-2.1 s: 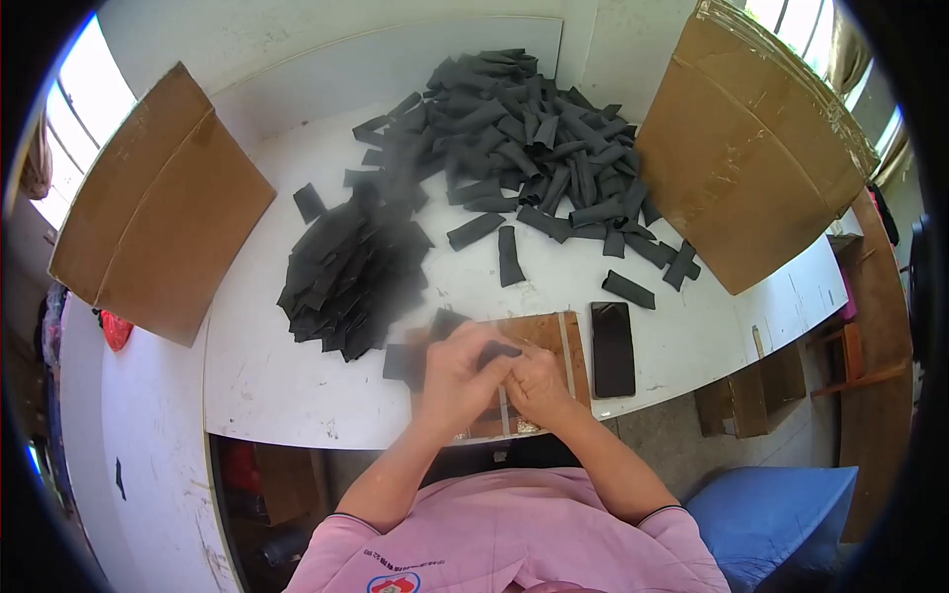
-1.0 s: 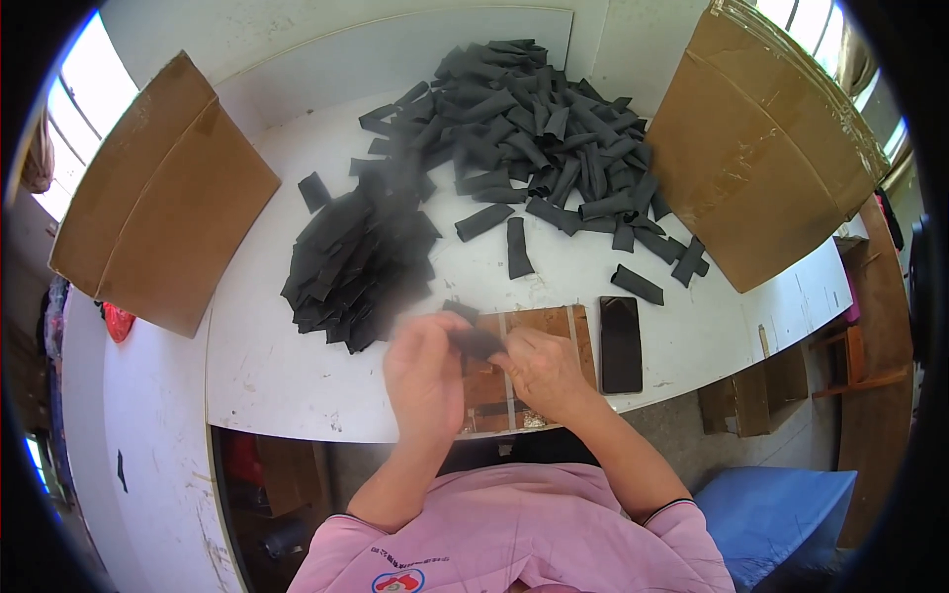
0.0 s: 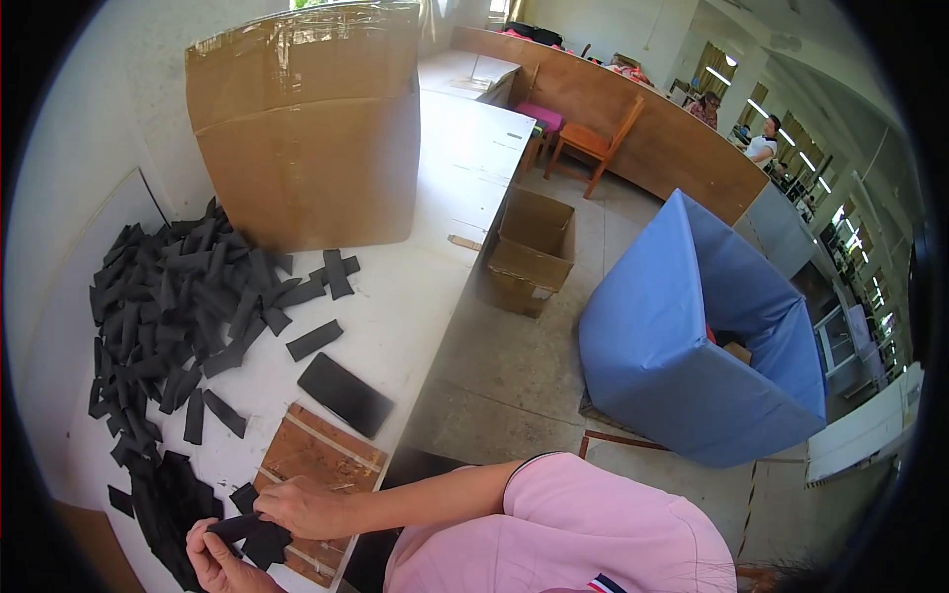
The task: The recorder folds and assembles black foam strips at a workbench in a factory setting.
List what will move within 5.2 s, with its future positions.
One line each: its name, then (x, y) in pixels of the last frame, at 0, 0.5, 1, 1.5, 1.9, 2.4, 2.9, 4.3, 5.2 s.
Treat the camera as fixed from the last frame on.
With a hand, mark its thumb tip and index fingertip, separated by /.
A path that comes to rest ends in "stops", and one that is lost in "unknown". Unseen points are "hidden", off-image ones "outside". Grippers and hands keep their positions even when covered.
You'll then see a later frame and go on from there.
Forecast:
black fabric sleeve strip: (237, 526) (236, 527) (239, 523) (142, 376) hidden hidden hidden hidden hidden
black fabric sleeve strip: hidden hidden hidden (251, 547) (264, 534) (262, 533) (253, 527) (361, 565) (389, 528)
left hand: (202, 531)/(207, 525) (201, 533)/(208, 527) (203, 524)/(208, 520) (224, 552)/(218, 545) (269, 542)/(245, 540) (267, 554)/(262, 552) (267, 558)/(261, 555) (360, 568)/(360, 570) (343, 539)/(354, 532)
right hand: (269, 520)/(267, 512) (270, 513)/(265, 509) (266, 527)/(260, 508) (157, 401)/(180, 416) (323, 465)/(323, 463) (327, 499)/(329, 494) (330, 504)/(332, 500) (345, 547)/(347, 537) (383, 517)/(387, 518)

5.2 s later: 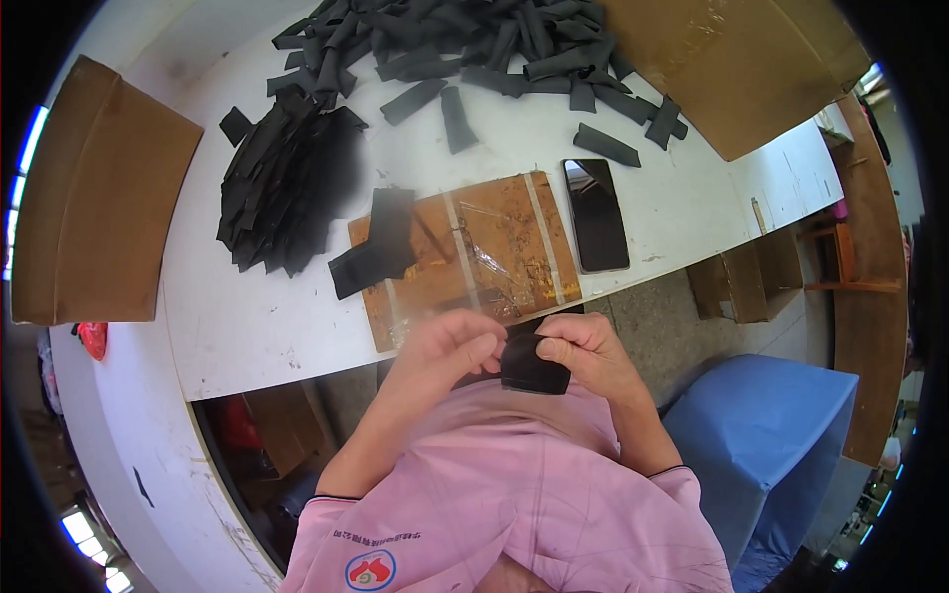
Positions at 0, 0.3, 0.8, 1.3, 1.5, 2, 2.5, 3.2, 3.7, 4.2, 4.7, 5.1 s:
black fabric sleeve strip: (532, 363) (527, 367) (526, 371) (521, 374) (520, 376) (518, 379) (482, 286) (461, 279) (454, 280) (450, 302) (444, 303) (405, 308)
left hand: (492, 334)/(501, 335) (498, 351)/(501, 344) (488, 358)/(494, 350) (489, 359)/(491, 353) (486, 362)/(488, 358) (485, 374)/(488, 365) (443, 306)/(436, 298) (430, 298)/(430, 278) (422, 294)/(417, 265) (433, 294)/(431, 271) (427, 293)/(432, 286) (356, 278)/(361, 265)
right hand: (539, 348)/(537, 351) (532, 356)/(535, 360) (528, 358)/(529, 358) (525, 365)/(523, 363) (524, 370)/(522, 366) (523, 368)/(521, 362) (460, 320)/(481, 298) (458, 292)/(460, 288) (458, 280)/(455, 294) (457, 288)/(467, 290) (456, 281)/(459, 294) (432, 273)/(435, 272)

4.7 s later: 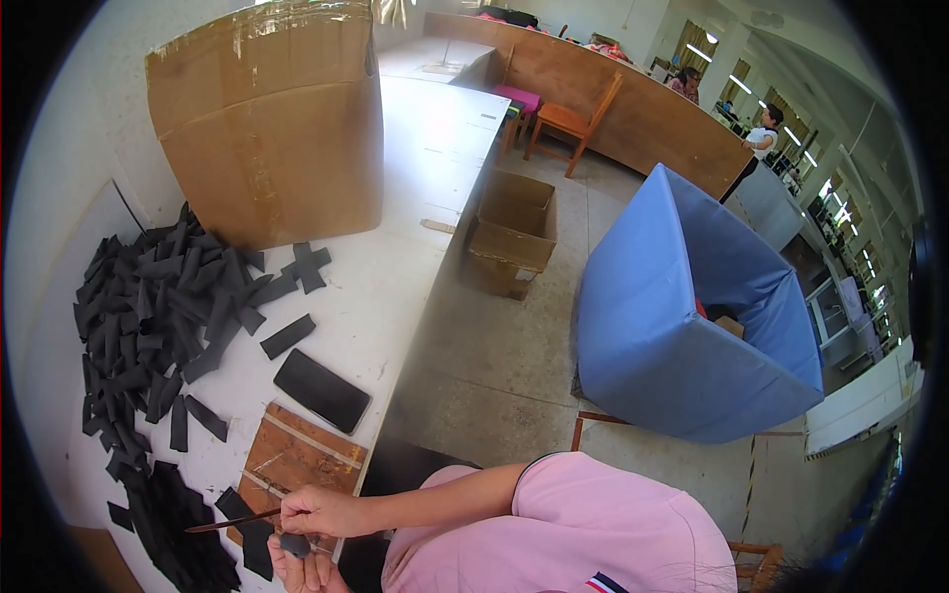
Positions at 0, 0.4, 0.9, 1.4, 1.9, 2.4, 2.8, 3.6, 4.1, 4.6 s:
black fabric sleeve strip: (295, 544) (258, 574) (203, 522) (187, 528) (192, 534) (209, 528) (187, 555) (211, 540) (236, 538) (235, 536)
left hand: (288, 545)/(288, 538) (228, 578)/(224, 570) (194, 542)/(177, 512) (173, 524)/(173, 538) (189, 531)/(190, 544) (239, 554)/(229, 538) (196, 547)/(188, 537) (218, 512)/(225, 527) (213, 547)/(214, 546) (228, 536)/(235, 532)
right hand: (287, 527)/(298, 531) (249, 547)/(254, 544) (182, 498)/(197, 508) (188, 514)/(215, 520) (181, 517)/(215, 524) (207, 522)/(223, 526) (187, 531)/(204, 530) (204, 521)/(225, 530) (222, 518)/(238, 524) (223, 517)/(240, 522)

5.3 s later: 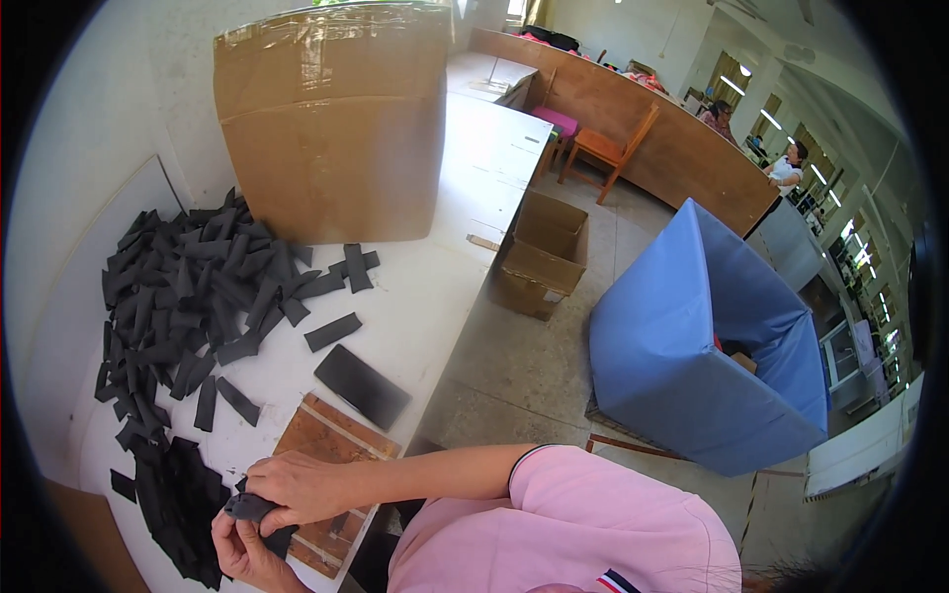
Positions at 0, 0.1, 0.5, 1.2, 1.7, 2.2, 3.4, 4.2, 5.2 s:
black fabric sleeve strip: (252, 508) (251, 513) (256, 510) (262, 498) (269, 493) (275, 495) (275, 489) (260, 511) hidden
left hand: (232, 520)/(227, 510) (238, 521)/(236, 521) (244, 522)/(243, 518) (255, 511)/(246, 497) (261, 505)/(261, 493) (266, 504)/(264, 490) (271, 493)/(270, 486) (222, 523)/(231, 518) (272, 546)/(269, 543)
right hand: (275, 535)/(267, 498) (277, 536)/(268, 504) (284, 512)/(284, 496) (281, 510)/(281, 490) (286, 510)/(278, 495) (288, 505)/(279, 492) (291, 502)/(292, 493) (289, 512)/(302, 495) (339, 518)/(346, 517)

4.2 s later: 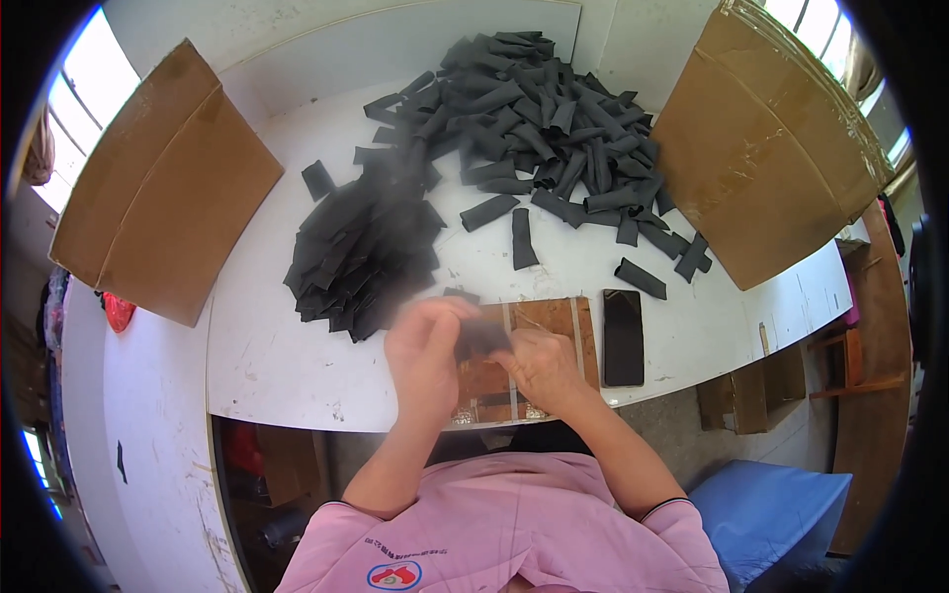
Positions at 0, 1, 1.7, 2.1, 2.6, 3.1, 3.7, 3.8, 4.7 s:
black fabric sleeve strip: hidden (426, 339) (509, 420) (506, 421) (484, 371) (467, 367) (448, 372) (453, 377) (468, 404)
left hand: (453, 317)/(462, 321) (414, 353)/(412, 348) (470, 387)/(486, 386) (480, 405)/(489, 403) (469, 392)/(465, 394) (445, 374)/(443, 364) (438, 369)/(431, 354) (440, 369)/(433, 354) (467, 406)/(466, 383)
right hand: (489, 359)/(512, 359) (503, 399)/(503, 402) (532, 407)/(538, 405) (528, 411)/(535, 408) (468, 401)/(482, 391) (480, 388)/(491, 386) (464, 386)/(468, 400) (473, 380)/(475, 393) (492, 404)/(495, 401)

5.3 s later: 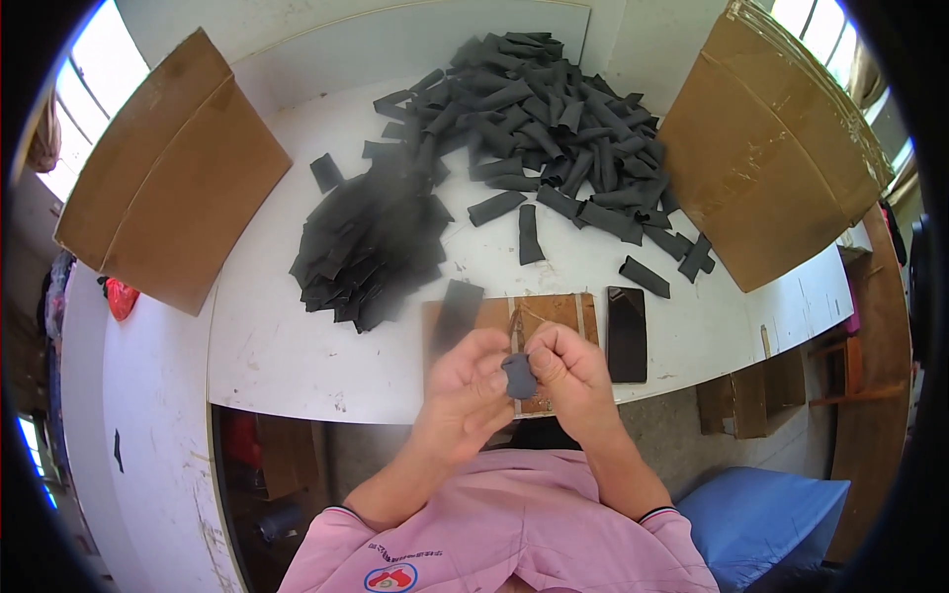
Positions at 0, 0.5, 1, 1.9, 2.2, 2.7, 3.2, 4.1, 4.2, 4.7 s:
black fabric sleeve strip: (519, 375) (501, 322) (502, 321) (517, 316) (516, 324) (491, 324) (497, 334) (595, 157) (599, 171) hidden
black fabric sleeve strip: (457, 314) (457, 314) (457, 314) (457, 314) (457, 314) (457, 314) (457, 314) (462, 307) (461, 313) (472, 361)
left hand: (497, 371)/(498, 343) (478, 314)/(503, 292) (488, 319)/(486, 283) (534, 324)/(532, 315) (514, 319)/(516, 305) (501, 318)/(500, 312) (489, 325)/(489, 324) (461, 322)/(434, 293) (454, 326)/(434, 308) (473, 374)/(478, 372)
right hand: (532, 355)/(530, 364) (515, 309)/(515, 331) (512, 310)/(510, 325) (511, 337)/(511, 326) (507, 342)/(519, 331) (503, 348)/(520, 340) (501, 350)/(519, 343) (573, 206)/(563, 222) (566, 259)/(556, 268) (498, 382)/(497, 371)

